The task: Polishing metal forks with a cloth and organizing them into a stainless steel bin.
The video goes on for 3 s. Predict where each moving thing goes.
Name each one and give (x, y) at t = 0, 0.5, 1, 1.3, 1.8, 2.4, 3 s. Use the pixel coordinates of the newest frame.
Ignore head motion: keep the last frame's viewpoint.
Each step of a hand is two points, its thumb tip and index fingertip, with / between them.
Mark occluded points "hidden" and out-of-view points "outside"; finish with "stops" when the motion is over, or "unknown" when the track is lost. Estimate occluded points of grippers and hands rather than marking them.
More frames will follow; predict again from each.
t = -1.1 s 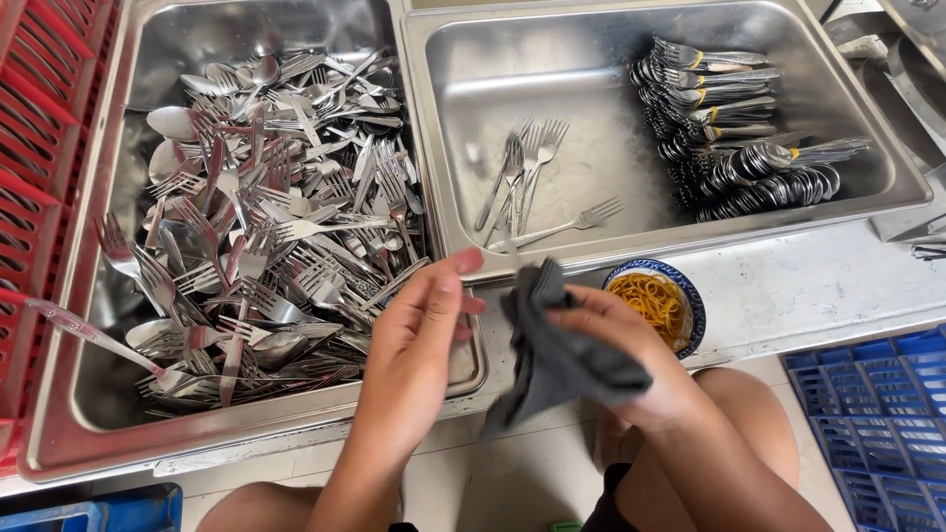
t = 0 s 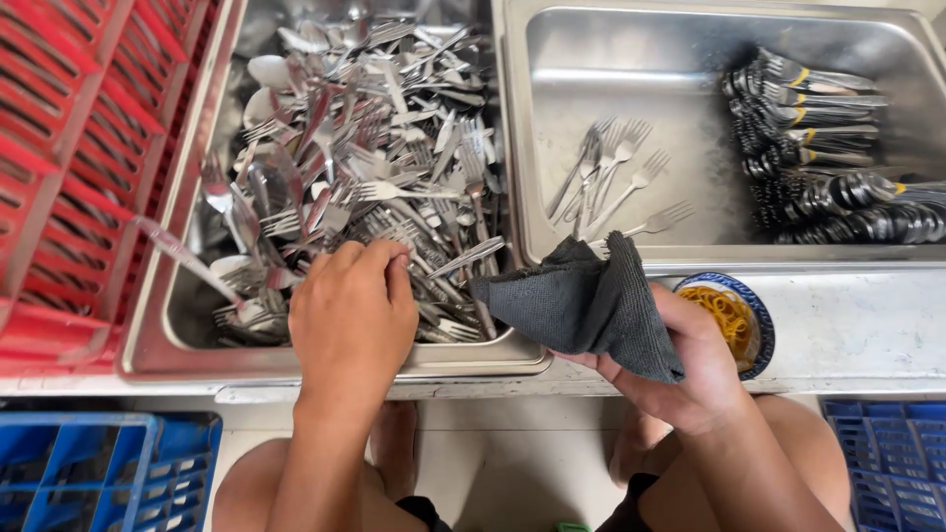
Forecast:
dark gray cloth: (588, 307) (579, 313) (579, 313) (576, 316) (608, 280) (609, 267) (615, 264)
metal fork: hidden hidden hidden (372, 254) (548, 284) (584, 323) (588, 312)
left hand: (394, 263)/(402, 257) (384, 293)/(386, 271) (387, 283)/(382, 272) (381, 250)/(384, 247) (543, 318)/(528, 286) (589, 338)/(596, 342) (587, 331)/(592, 330)
right hand: (625, 285)/(590, 289) (615, 289)/(569, 280) (608, 292)/(578, 300) (609, 295)/(596, 318) (656, 279)/(621, 269) (627, 271)/(633, 267) (615, 275)/(633, 263)

